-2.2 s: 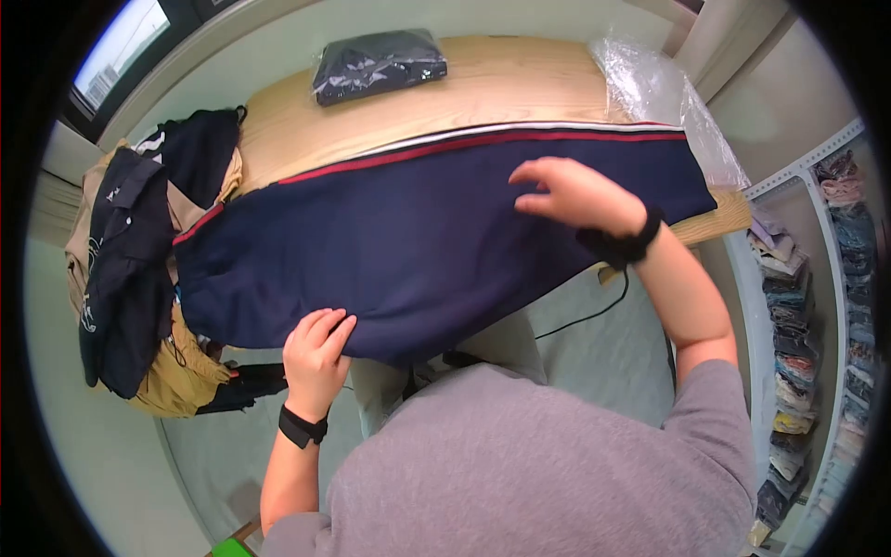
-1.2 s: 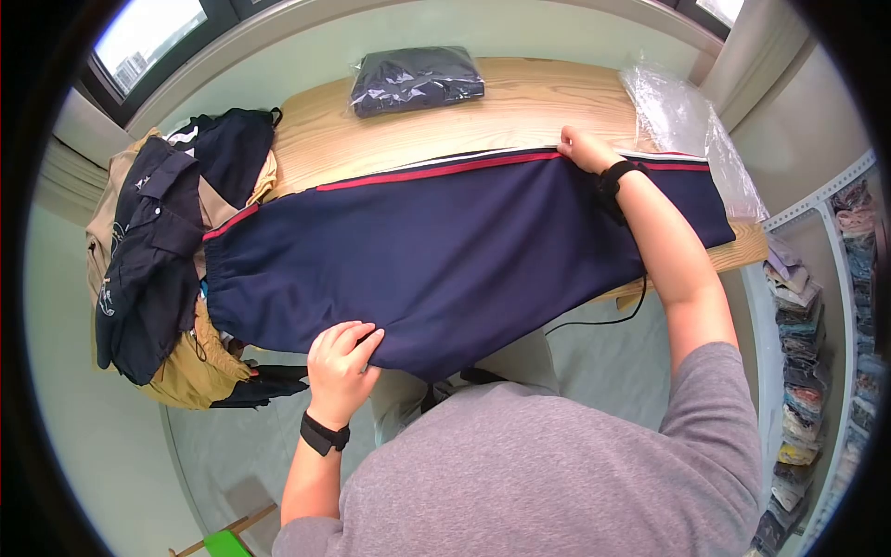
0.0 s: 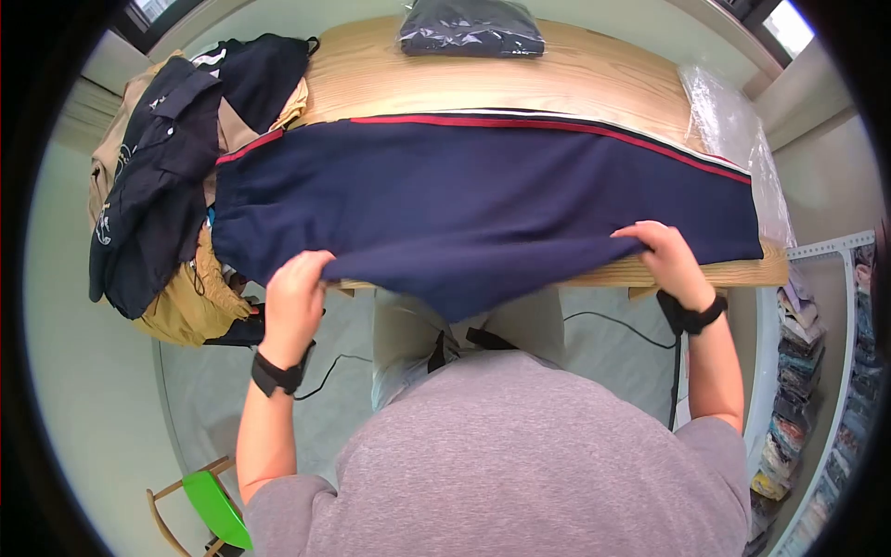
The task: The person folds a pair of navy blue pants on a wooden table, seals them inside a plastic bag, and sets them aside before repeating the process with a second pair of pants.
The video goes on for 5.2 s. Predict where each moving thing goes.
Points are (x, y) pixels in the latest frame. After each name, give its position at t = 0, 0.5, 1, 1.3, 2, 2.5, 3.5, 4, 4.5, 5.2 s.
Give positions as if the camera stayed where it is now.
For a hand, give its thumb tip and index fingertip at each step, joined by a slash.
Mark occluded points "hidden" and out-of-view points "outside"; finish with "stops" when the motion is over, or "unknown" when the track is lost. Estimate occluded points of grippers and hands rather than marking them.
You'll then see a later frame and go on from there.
navy pants with red and white side stripes: (466, 202) (478, 187) (479, 183) (476, 183) (469, 192) (462, 191) (569, 202) (567, 186) (544, 192) (538, 196)
left hand: (323, 279)/(331, 259) (336, 214)/(320, 229) (470, 241)/(476, 195) (482, 244)/(476, 191) (316, 264)/(329, 214) (237, 268)/(255, 237) (482, 265)/(495, 217) unknown
right hand: (638, 251)/(621, 233) (610, 204)/(618, 210) (615, 217)/(623, 222) (618, 220)/(630, 226) (644, 230)/(656, 237) (642, 231)/(657, 238) (756, 236)/(755, 242) (764, 197)/(761, 178) (659, 234)/(654, 201) (628, 254)/(622, 213)

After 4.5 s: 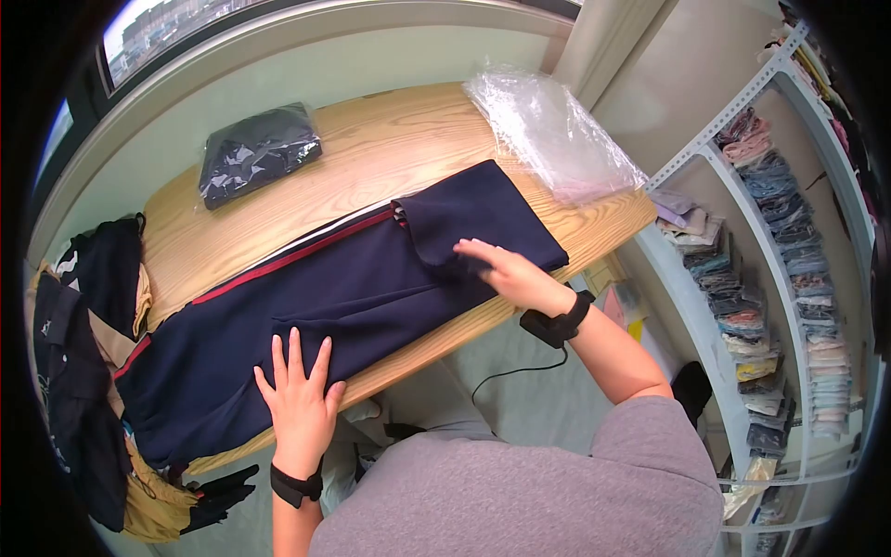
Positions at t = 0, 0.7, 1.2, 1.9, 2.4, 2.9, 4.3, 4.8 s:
navy pants with red and white side stripes: (355, 299) (355, 303) (351, 302) (349, 302) (330, 306) (280, 336) stops
right hand: (483, 272)/(466, 244) (461, 309)/(438, 275) (477, 187)/(464, 154) (550, 237)/(551, 233) (491, 255)/(485, 242) (355, 365)/(322, 337) (336, 391)/(289, 359) (335, 374)/(293, 338)

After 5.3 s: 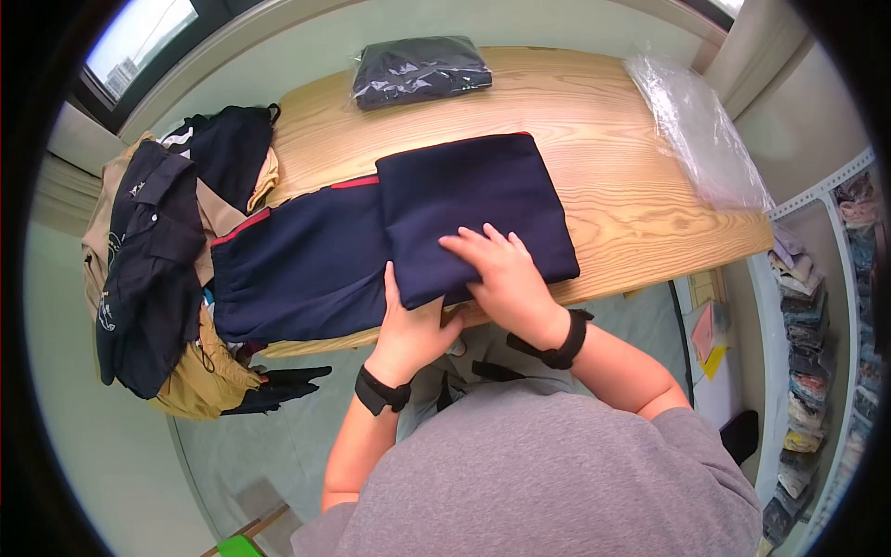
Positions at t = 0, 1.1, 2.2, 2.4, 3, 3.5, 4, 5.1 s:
navy pants with red and white side stripes: (422, 240) (498, 227) (489, 226) (494, 226) (489, 226) (476, 227) (410, 247) (394, 247)
right hand: (475, 277)/(450, 235) (679, 241)/(682, 225) (575, 232)/(564, 197) (540, 252)/(556, 205) (678, 240)/(687, 234) (615, 229)/(614, 216) (484, 281)/(440, 246) (469, 295)/(418, 277)

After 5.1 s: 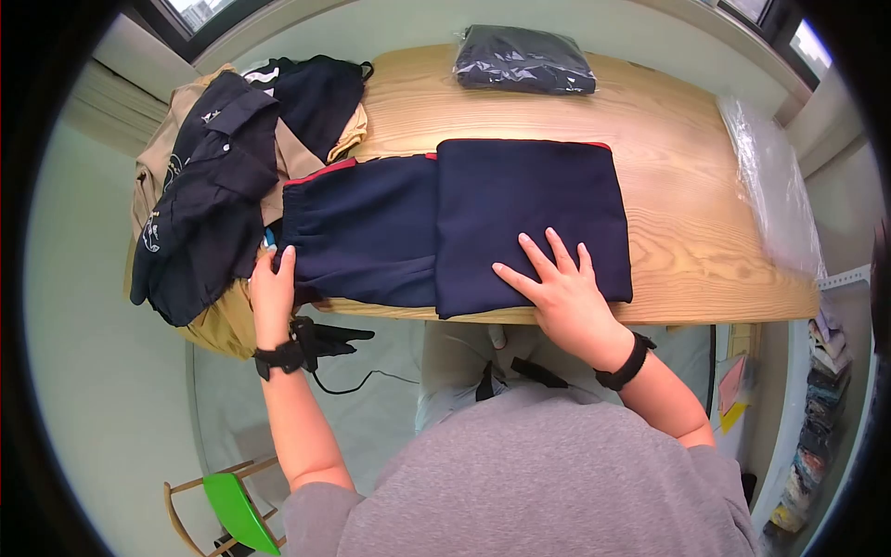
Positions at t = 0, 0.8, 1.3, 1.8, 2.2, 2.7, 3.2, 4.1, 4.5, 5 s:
navy pants with red and white side stripes: (480, 230) (480, 232) (483, 229) (526, 220) (611, 231) (583, 218) (543, 222) (677, 229) (687, 237) (687, 237)
clear plastic bag: hidden hidden hidden hidden hidden hidden hidden (801, 200) (797, 200) (822, 208)
left hand: (284, 248)/(274, 253) (279, 242)/(275, 242) (296, 230)/(292, 238) (298, 120)/(313, 125) (558, 180)/(567, 165) (510, 314)/(545, 271) (506, 313)/(549, 283) (586, 307)/(630, 291) (606, 298)/(653, 284) (618, 275)/(636, 245)

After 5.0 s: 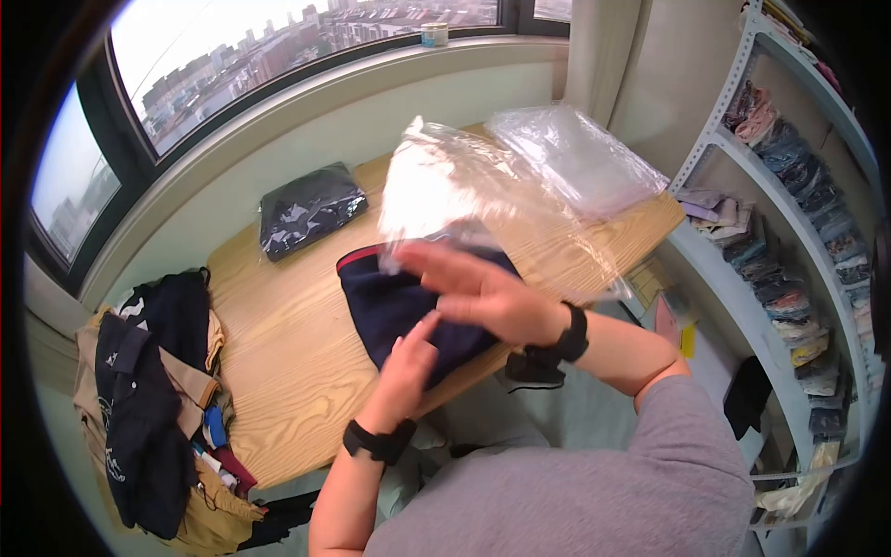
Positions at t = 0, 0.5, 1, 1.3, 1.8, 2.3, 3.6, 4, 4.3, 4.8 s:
navy pants with red and white side stripes: (425, 309) (425, 309) (436, 306) (438, 304) (432, 313) (503, 294) (507, 292) (518, 296) (514, 309) (474, 303)
clear plastic bag: (480, 202) (378, 310) (306, 359) (305, 360) (306, 362) (315, 352) (315, 352) (315, 352) (315, 352) (304, 339)
left hand: (429, 354)/(435, 320) (313, 354)/(315, 337) (255, 424)/(254, 408) (256, 424)/(254, 410) (255, 423)/(254, 409) (222, 418)/(206, 396) (510, 313)/(487, 270) (565, 335)/(540, 285) (408, 426)/(401, 387) (354, 449)/(336, 414)
right hand: (443, 310)/(412, 250) (448, 434)/(413, 423) (437, 255)/(444, 220) (450, 267)/(458, 233) (472, 288)/(471, 285) (566, 277)/(559, 274) (549, 341)/(519, 302) (548, 306)/(532, 310) (542, 315)/(532, 304) (519, 306)/(507, 292)

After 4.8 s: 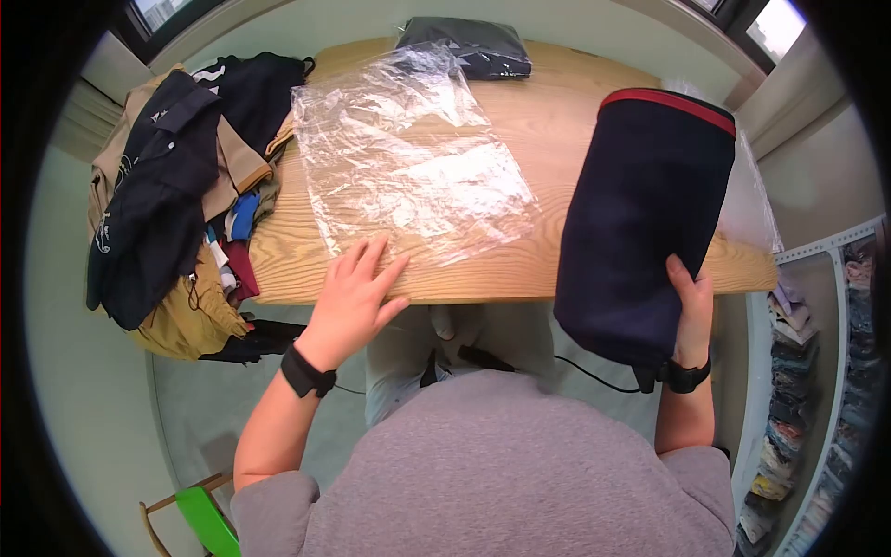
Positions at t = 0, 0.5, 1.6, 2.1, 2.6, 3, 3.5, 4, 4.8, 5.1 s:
navy pants with red and white side stripes: (643, 226) (544, 237) (472, 256) (478, 224) (461, 129) (432, 160) (435, 172) (417, 172) (406, 156) (405, 151)
clear plastic bag: (406, 160) (389, 159) (387, 146) (389, 89) (451, 115) (441, 157) (435, 177) (421, 182) (414, 175) (411, 172)
left hand: (396, 304)/(399, 257) (392, 289)/(392, 246) (337, 241)/(360, 170) (456, 229)/(516, 162) (463, 303)/(518, 260) (412, 275)/(452, 225) (412, 316)/(434, 284) (429, 332)/(440, 289) (437, 332)/(451, 295) (437, 331)/(451, 295)
right hand: (670, 258)/(660, 236) (584, 277)/(578, 261) (511, 278)/(506, 258) (508, 227)/(506, 213) (476, 171)/(486, 153) (447, 144)/(463, 141) (442, 252)/(431, 193) (429, 237)/(387, 216) (400, 119)/(429, 93) (392, 108)/(447, 75)

